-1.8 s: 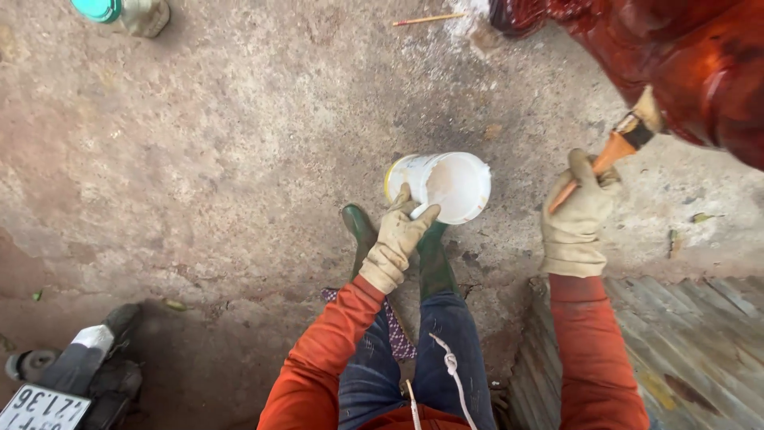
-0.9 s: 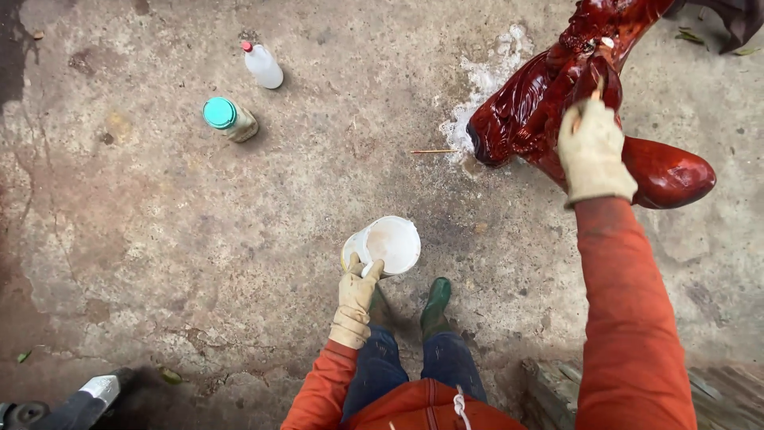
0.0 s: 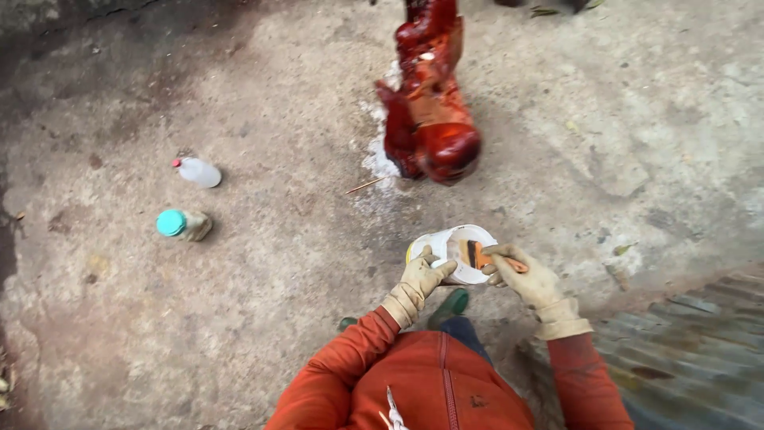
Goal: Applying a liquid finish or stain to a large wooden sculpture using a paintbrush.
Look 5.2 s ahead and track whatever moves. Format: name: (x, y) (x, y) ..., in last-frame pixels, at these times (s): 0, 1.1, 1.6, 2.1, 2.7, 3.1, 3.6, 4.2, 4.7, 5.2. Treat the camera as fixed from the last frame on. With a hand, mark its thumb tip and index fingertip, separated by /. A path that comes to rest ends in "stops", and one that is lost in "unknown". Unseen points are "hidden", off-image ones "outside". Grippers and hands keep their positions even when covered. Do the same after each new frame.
white plastic bucket: (457, 254) (550, 58) outside outside outside outside outside outside outside outside
orange-handled paintbrush: (487, 257) (583, 5) outside outside outside outside outside outside outside outside
left hand: (455, 268)/(437, 258) (558, 59)/(519, 77) outside/(478, 20) outside/(487, 6) outside outside outside outside outside outside
right hand: (495, 254)/(488, 250) outside/(573, 4) outside outside outside outside outside outside outside outside

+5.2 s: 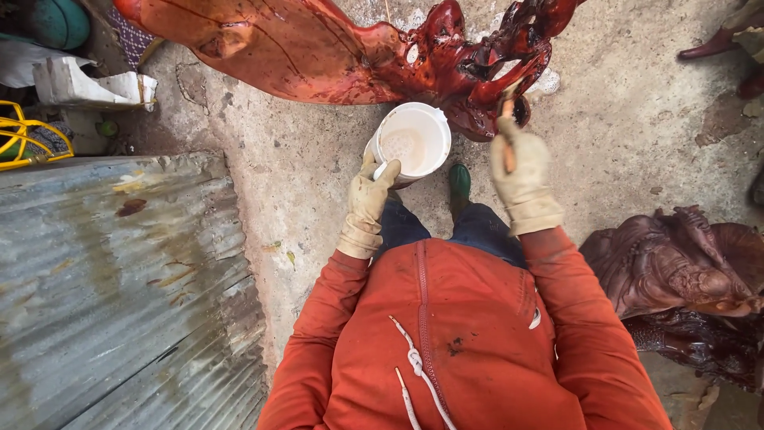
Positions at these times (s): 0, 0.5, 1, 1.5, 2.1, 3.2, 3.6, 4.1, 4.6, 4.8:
white plastic bucket: (411, 142) (401, 143) (377, 142) (338, 140) (329, 137) (287, 101) (272, 92) stops
orange-handled paintbrush: (507, 119) (409, 144) (428, 118) (434, 102) (427, 102) (253, 71) outside outside (304, 30) outside
left hand: (403, 155)/(393, 164) (398, 170)/(387, 162) (366, 161)/(357, 156) (331, 156)/(321, 152) (317, 154)/(312, 153) (282, 121)/(286, 128) (261, 110)/(273, 120) (262, 112)/(271, 128) (270, 115)/(279, 131) (262, 111)/(276, 118)
right hand: (504, 135)/(498, 121) (396, 144)/(402, 140) (436, 123)/(432, 111) (412, 108)/(415, 101) (416, 118)/(414, 105) (247, 68)/(250, 65) (251, 20)/(229, 1) outside (315, 53)/(312, 46) outside

